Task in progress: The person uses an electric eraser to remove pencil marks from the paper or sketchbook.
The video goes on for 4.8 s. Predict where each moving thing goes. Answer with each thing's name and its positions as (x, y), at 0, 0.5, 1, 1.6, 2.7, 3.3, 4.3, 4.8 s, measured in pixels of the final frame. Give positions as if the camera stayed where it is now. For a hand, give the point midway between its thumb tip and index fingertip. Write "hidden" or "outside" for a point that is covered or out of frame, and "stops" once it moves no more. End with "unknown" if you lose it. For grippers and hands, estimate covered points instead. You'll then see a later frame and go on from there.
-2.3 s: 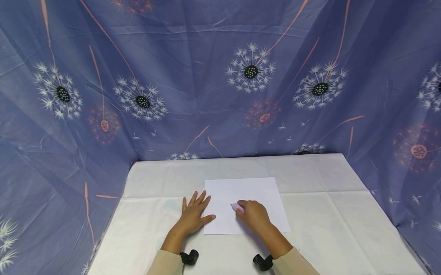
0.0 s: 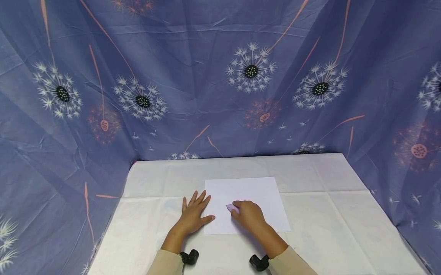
light purple electric eraser: (233, 209) (231, 210) (231, 209) (230, 209) (229, 209) (228, 209) (226, 209) (224, 209)
right hand: (237, 209) (234, 210) (234, 209) (233, 208) (231, 208) (230, 209) (228, 209) (226, 208)

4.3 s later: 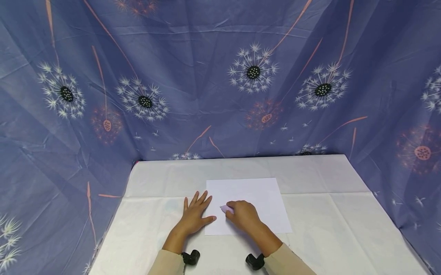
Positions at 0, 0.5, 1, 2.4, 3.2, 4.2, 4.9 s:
light purple electric eraser: (227, 209) (225, 209) (225, 208) (226, 206) (230, 202) (239, 200) (235, 200)
right hand: (229, 210) (228, 208) (228, 207) (229, 206) (234, 202) (244, 199) (239, 201)

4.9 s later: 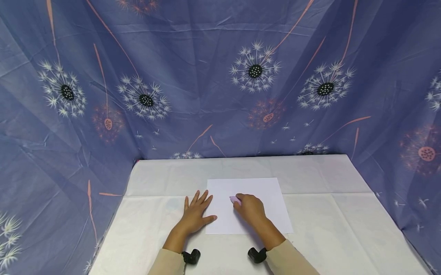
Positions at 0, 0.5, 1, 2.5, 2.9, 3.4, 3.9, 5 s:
light purple electric eraser: (236, 200) (241, 198) (239, 199) (244, 197) (244, 197) (249, 195) (247, 196) (256, 193)
right hand: (240, 201) (246, 198) (243, 199) (248, 197) (249, 197) (254, 196) (252, 197) (261, 194)

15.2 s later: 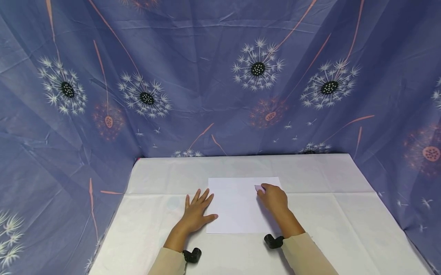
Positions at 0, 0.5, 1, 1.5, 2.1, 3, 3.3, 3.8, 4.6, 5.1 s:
light purple electric eraser: (260, 189) (261, 189) (257, 189) (256, 189) (258, 189) (259, 189) (257, 188) (254, 189) (250, 188) (248, 188)
right hand: (265, 189) (265, 189) (263, 189) (261, 188) (264, 189) (264, 189) (262, 189) (259, 189) (255, 188) (253, 189)

